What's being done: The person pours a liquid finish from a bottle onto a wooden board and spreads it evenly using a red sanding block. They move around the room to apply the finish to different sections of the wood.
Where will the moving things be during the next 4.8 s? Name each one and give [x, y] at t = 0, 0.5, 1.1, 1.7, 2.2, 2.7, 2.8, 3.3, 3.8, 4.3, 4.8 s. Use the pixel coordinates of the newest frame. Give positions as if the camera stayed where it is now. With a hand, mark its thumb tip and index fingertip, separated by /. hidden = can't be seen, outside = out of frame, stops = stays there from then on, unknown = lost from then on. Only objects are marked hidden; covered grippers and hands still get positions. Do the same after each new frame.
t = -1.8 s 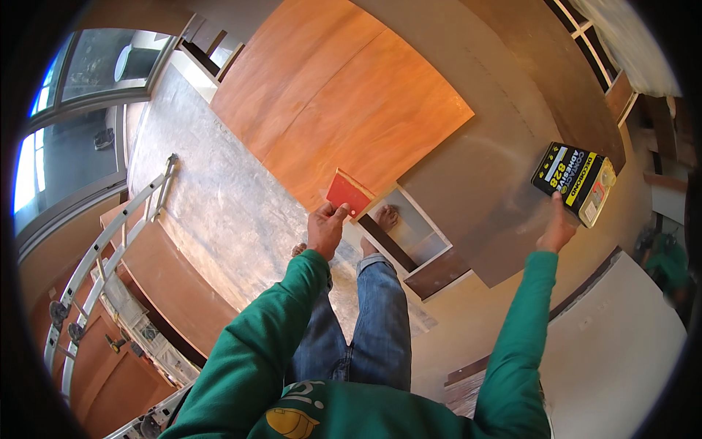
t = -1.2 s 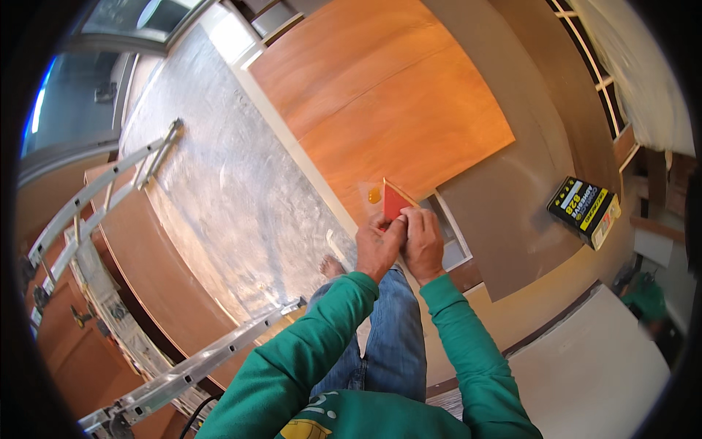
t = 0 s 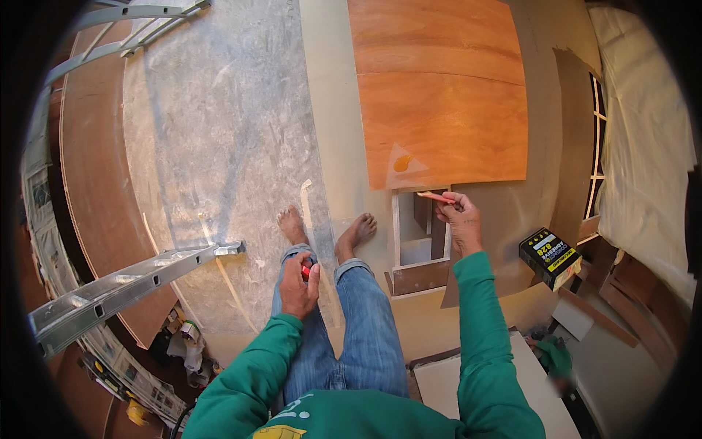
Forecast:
red plastic spreader: [439, 199] [427, 178] [401, 176] [415, 183] [412, 177] [423, 184] [419, 201] [412, 214] [414, 176] [443, 191] [432, 179]
small red cap: [307, 270] [340, 293] [339, 299] [339, 299] [341, 299] [344, 298] [343, 296] [343, 295] [338, 291] [336, 286] [309, 242]
left hand: [316, 267]/[307, 255] [349, 292]/[344, 281] [348, 298]/[344, 288] [347, 298]/[343, 288] [350, 298]/[346, 288] [350, 297]/[347, 287] [350, 296]/[347, 286] [351, 295]/[347, 284] [343, 291]/[340, 276] [343, 286]/[338, 272] [319, 239]/[312, 226]
right hand: [444, 206]/[446, 195] [441, 187]/[434, 174] [410, 191]/[405, 176] [429, 198]/[417, 184] [426, 192]/[413, 178] [435, 199]/[425, 186] [432, 210]/[421, 197] [430, 219]/[418, 207] [428, 188]/[417, 175] [459, 198]/[449, 187] [433, 198]/[432, 184]

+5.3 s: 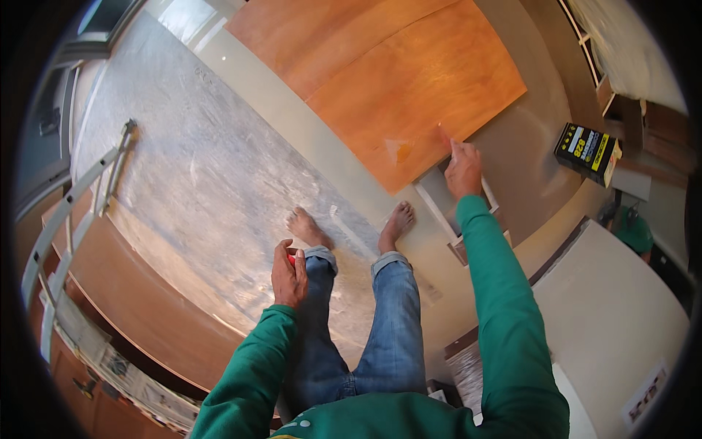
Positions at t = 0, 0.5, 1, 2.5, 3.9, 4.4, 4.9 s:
red plastic spreader: [446, 138] [397, 197] [406, 180] [387, 159] [401, 157] [398, 171] [366, 141]
small red cap: [292, 259] [271, 195] [262, 144] [269, 74] [273, 82] [250, 70] [252, 61]
left hand: [299, 252]/[289, 241] [286, 202]/[279, 182] [274, 160]/[270, 129] [270, 90]/[282, 71] [275, 96]/[287, 77] [248, 85]/[263, 69] [251, 74]/[265, 59]
right hand: [451, 161]/[450, 144] [396, 209]/[399, 210] [402, 187]/[398, 188] [386, 158]/[375, 160] [398, 170]/[407, 159] [388, 182]/[397, 178] [356, 141]/[360, 142]

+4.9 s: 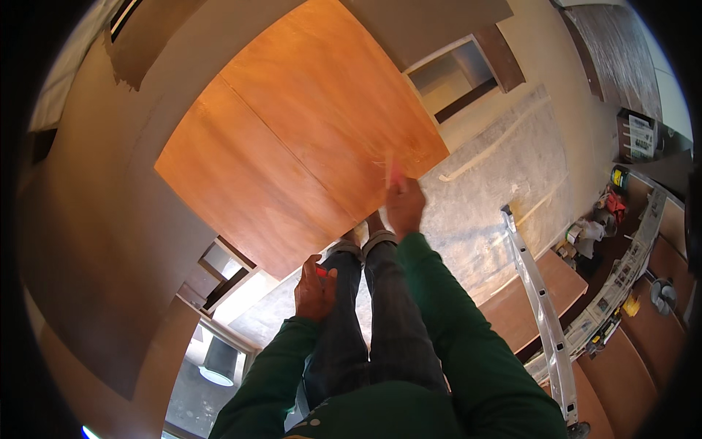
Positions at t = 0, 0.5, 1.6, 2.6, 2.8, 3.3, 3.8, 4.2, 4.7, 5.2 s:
red plastic spreader: [395, 172] [434, 164] [313, 46] [265, 74] [357, 140] [418, 174] [324, 85] [281, 121] [305, 158] [237, 86]
small red cap: [321, 271] [315, 271] [305, 272] [309, 285] [312, 280] [286, 276] [297, 272] [301, 276] [289, 279] [285, 279]
left hand: [333, 273]/[318, 258] [325, 272]/[310, 260] [318, 266]/[300, 260] [320, 279]/[304, 275] [322, 276]/[308, 271] [296, 274]/[280, 266] [304, 272]/[289, 266] [311, 270]/[296, 264] [299, 278]/[284, 270] [293, 278]/[280, 271]
right hand: [394, 184]/[395, 177] [431, 162]/[428, 170] [321, 50]/[325, 50] [284, 69]/[279, 66] [375, 136]/[357, 126] [414, 177]/[416, 173] [297, 103]/[309, 89] [298, 116]/[290, 108] [314, 183]/[301, 156] [250, 91]/[244, 86]

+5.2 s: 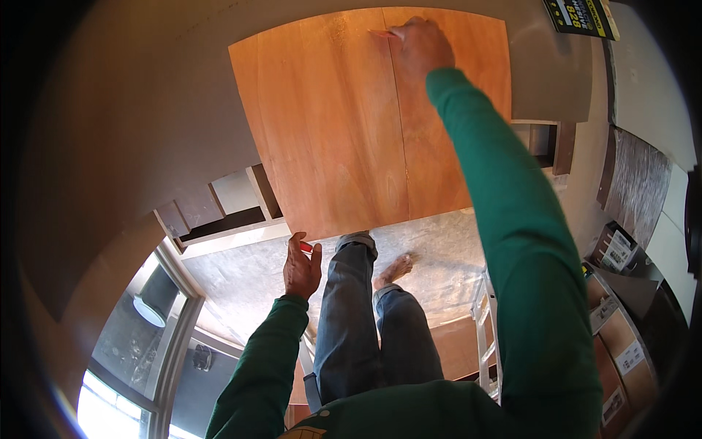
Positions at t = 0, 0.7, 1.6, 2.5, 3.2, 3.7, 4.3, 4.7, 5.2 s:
red plastic spreader: [384, 35] [434, 130] [486, 236] [392, 44] [373, 29] [358, 19] [387, 264] [441, 188] [423, 239]
small red cap: [306, 247] [328, 265] [320, 258] [275, 267] [311, 255] [343, 304] [379, 309] hidden hidden
left hand: [317, 249]/[302, 236] [341, 265]/[326, 253] [332, 256]/[320, 258] [284, 260]/[277, 263] [318, 254]/[308, 258] [351, 297]/[341, 301] [387, 305]/[376, 304] [389, 306]/[393, 307] [396, 282]/[392, 276]
right hand: [395, 49]/[388, 40] [447, 149]/[432, 130] [488, 238]/[485, 237] [401, 48]/[403, 43] [456, 161]/[464, 157] [376, 27]/[367, 17] [395, 268]/[394, 262] [444, 195]/[446, 188] [420, 234]/[403, 191]

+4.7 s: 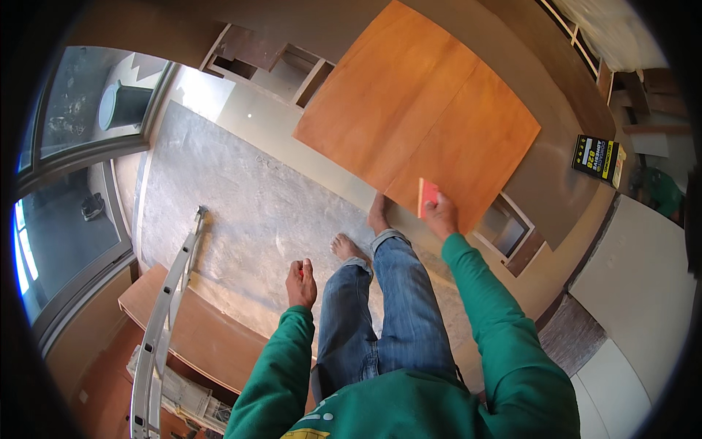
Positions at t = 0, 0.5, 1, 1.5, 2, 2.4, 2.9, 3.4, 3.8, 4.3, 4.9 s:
black and yellow contact adhesive can: [598, 158] [598, 158] [598, 158] [598, 158] [598, 158] [601, 162] [604, 168] [531, 191] [462, 193] [436, 172] [430, 170]
red plastic spreader: [428, 196] [384, 224] [382, 199] [413, 213] [392, 212] [383, 218] [384, 216] [354, 249] [332, 243] [322, 169] [333, 202]
small red cap: hidden hidden hidden [369, 253] hidden hidden hidden hidden [356, 263] hidden hidden
left hand: [307, 262]/[307, 268] [330, 247]/[329, 241] [341, 243]/[339, 236] [388, 245]/[385, 240] [392, 231]/[390, 236] [387, 235]/[388, 241] [387, 233]/[388, 236] [358, 263]/[363, 264] [340, 253]/[344, 250] [331, 182]/[335, 180] [330, 213]/[333, 215]
right hand: [427, 203]/[430, 201] [386, 217]/[400, 176] [374, 197]/[382, 165] [414, 219]/[411, 214] [486, 219]/[498, 217] [596, 168]/[603, 175] [598, 181]/[613, 175] [535, 211]/[549, 164] [485, 200]/[487, 153] [468, 187]/[467, 138] [465, 189]/[459, 140]

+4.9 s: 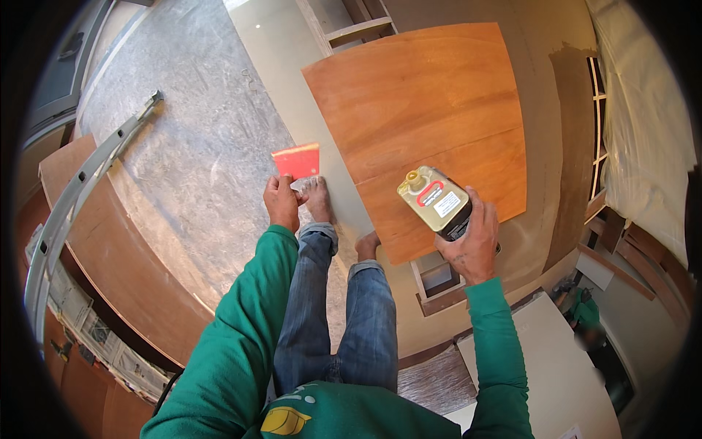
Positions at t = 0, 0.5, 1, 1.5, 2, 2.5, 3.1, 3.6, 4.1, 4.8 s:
black and yellow contact adhesive can: [437, 204] [433, 207] [436, 210] [460, 225] [535, 262] [536, 274] [546, 267] stops
red plastic spreader: [297, 162] [306, 164] [310, 159] [387, 180] [341, 146] [349, 140] [372, 170] [385, 191] [413, 176] [431, 188]
left hand: [288, 173]/[289, 176] [286, 164]/[291, 164] [286, 154]/[302, 158] [373, 161]/[373, 181] [327, 138]/[325, 148] [341, 147]/[335, 149] [362, 182]/[357, 179] [380, 197]/[374, 202] [334, 161]/[339, 163] [321, 166]/[329, 166]
right hand: [444, 232]/[471, 187] [438, 237]/[467, 191] [439, 238]/[469, 194] [448, 250]/[491, 218] [528, 281]/[540, 277] [537, 275]/[529, 278] [542, 268]/[534, 271] [453, 250]/[470, 236] [418, 190]/[423, 179] [433, 200]/[435, 186]

